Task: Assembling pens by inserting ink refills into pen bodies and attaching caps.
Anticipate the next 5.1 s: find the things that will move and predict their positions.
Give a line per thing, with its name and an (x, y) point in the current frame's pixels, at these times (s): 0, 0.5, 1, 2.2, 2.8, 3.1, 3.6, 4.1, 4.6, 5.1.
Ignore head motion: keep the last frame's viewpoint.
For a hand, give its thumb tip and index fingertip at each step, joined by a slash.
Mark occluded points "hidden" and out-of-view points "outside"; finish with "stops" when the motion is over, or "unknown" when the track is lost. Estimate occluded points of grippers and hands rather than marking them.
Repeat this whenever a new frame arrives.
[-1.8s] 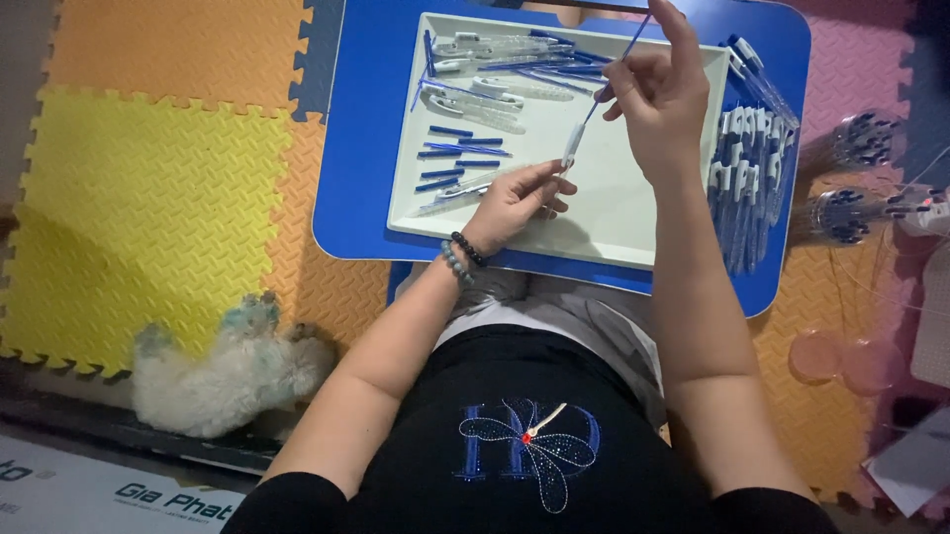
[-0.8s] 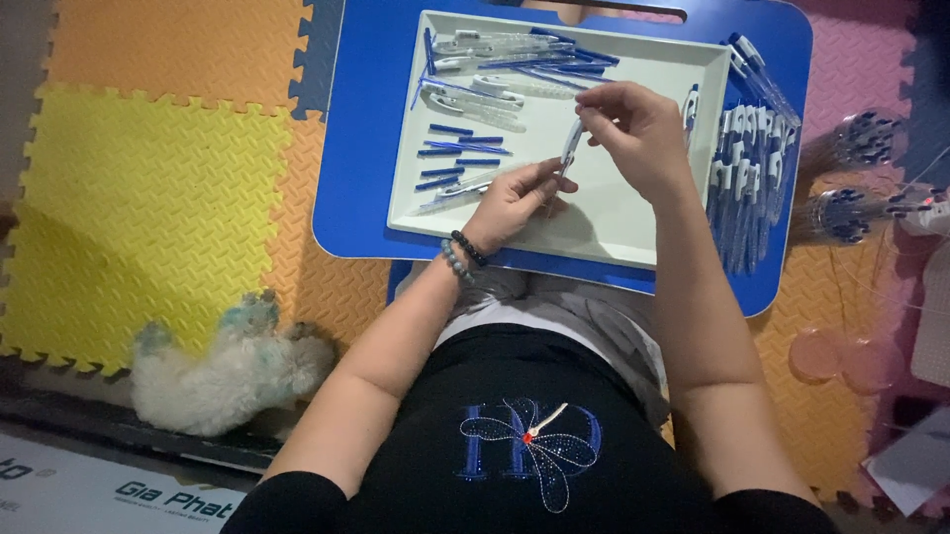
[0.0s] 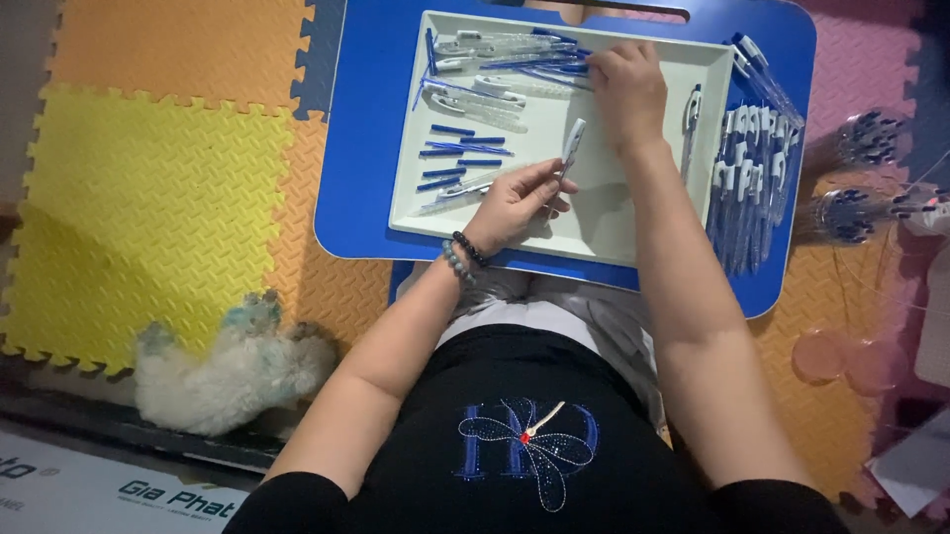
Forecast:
short blue pen cap: (580, 68) (590, 87) (605, 133) (600, 115) (599, 119) (595, 124) (595, 134) (602, 122) (599, 128) (591, 135)
right hand: (595, 72)/(587, 62) (600, 101)/(598, 92) (611, 140)/(611, 123) (591, 112)/(606, 88) (597, 108)/(603, 92) (598, 117)/(606, 107) (600, 124)/(602, 115) (605, 116)/(615, 100) (603, 126)/(610, 107) (602, 125)/(596, 118)

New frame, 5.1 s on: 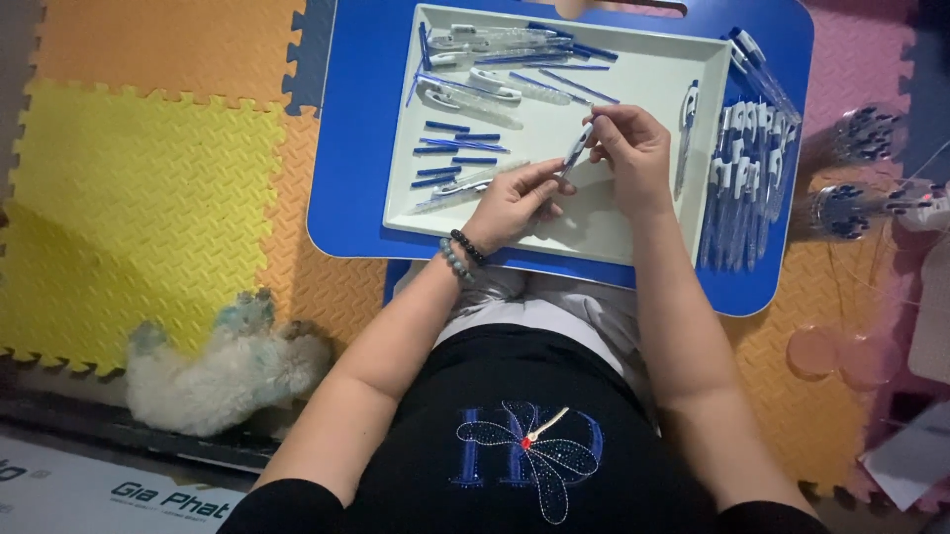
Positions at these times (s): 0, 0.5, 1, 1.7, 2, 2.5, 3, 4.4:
clear pen body with white clip: (568, 165) (574, 170) (581, 171) (611, 152) (678, 135) (667, 128) stops
clear pen body with white clip: (522, 86) (522, 86) (522, 86) (522, 86) (522, 86) (518, 84) (539, 100) (534, 142)
blue ink refill: (549, 89) (549, 89) (549, 89) (549, 89) (549, 89) (549, 89) (549, 89) (549, 180)
left hand: (551, 183)/(563, 158) (551, 186)/(564, 162) (552, 187)/(565, 163) (556, 188)/(568, 161) (558, 191)/(571, 164) (556, 188)/(570, 166) (545, 165)/(550, 134) (543, 166)/(550, 150)
right hand: (601, 117)/(595, 110) (604, 120)/(597, 123) (604, 124)/(600, 124) (622, 118)/(634, 94) (681, 96)/(690, 83) (568, 90)/(566, 90) (576, 143)/(579, 142) (618, 156)/(622, 135)

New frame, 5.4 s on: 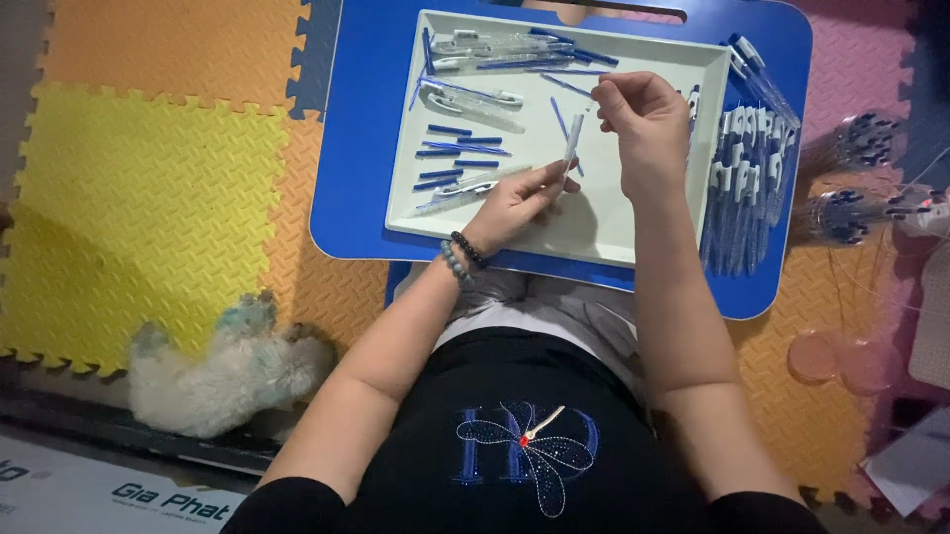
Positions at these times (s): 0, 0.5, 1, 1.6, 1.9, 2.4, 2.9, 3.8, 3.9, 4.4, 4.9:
blue ink refill: (566, 135) (566, 135) (566, 135) (561, 120) (584, 121) (608, 130) (628, 56) (597, 92) (592, 101) (580, 136) (580, 135)
right hand: (601, 89)/(605, 83) (588, 96)/(594, 91) (584, 103)/(582, 106) (580, 134)/(574, 111) (591, 134)/(584, 100) (609, 129)/(624, 71) (627, 58)/outside (600, 88)/(611, 43) (595, 96)/(602, 57) (592, 108)/(591, 92) (593, 109)/(588, 97)

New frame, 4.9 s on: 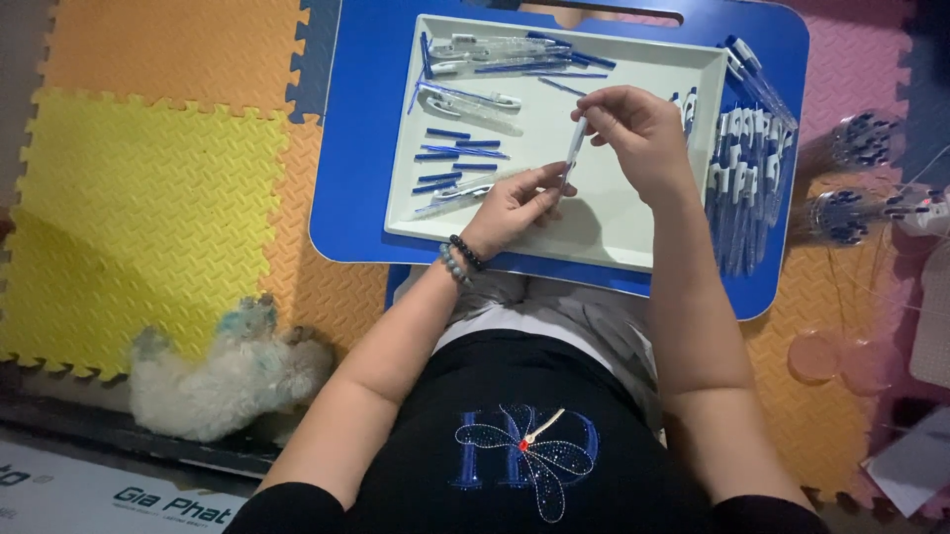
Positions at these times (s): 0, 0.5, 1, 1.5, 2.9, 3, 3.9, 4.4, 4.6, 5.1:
short blue pen cap: (594, 61) (594, 61) (590, 61) (586, 65) (607, 93) (606, 92) (601, 100) (604, 109) (598, 115) (593, 117)
left hand: (554, 196)/(566, 165) (552, 196)/(565, 166) (550, 197)/(562, 165) (551, 197)/(563, 165) (552, 206)/(565, 173) (552, 206)/(565, 174) (553, 207)/(566, 176) stops
right hand: (590, 113)/(584, 101) (604, 98)/(600, 87) (613, 68)/(610, 61) (607, 70)/(609, 70) (608, 100)/(621, 64) (606, 102)/(617, 66) (602, 107)/(610, 75) (601, 111)/(610, 86) (599, 117)/(601, 89) (588, 121)/(597, 91)

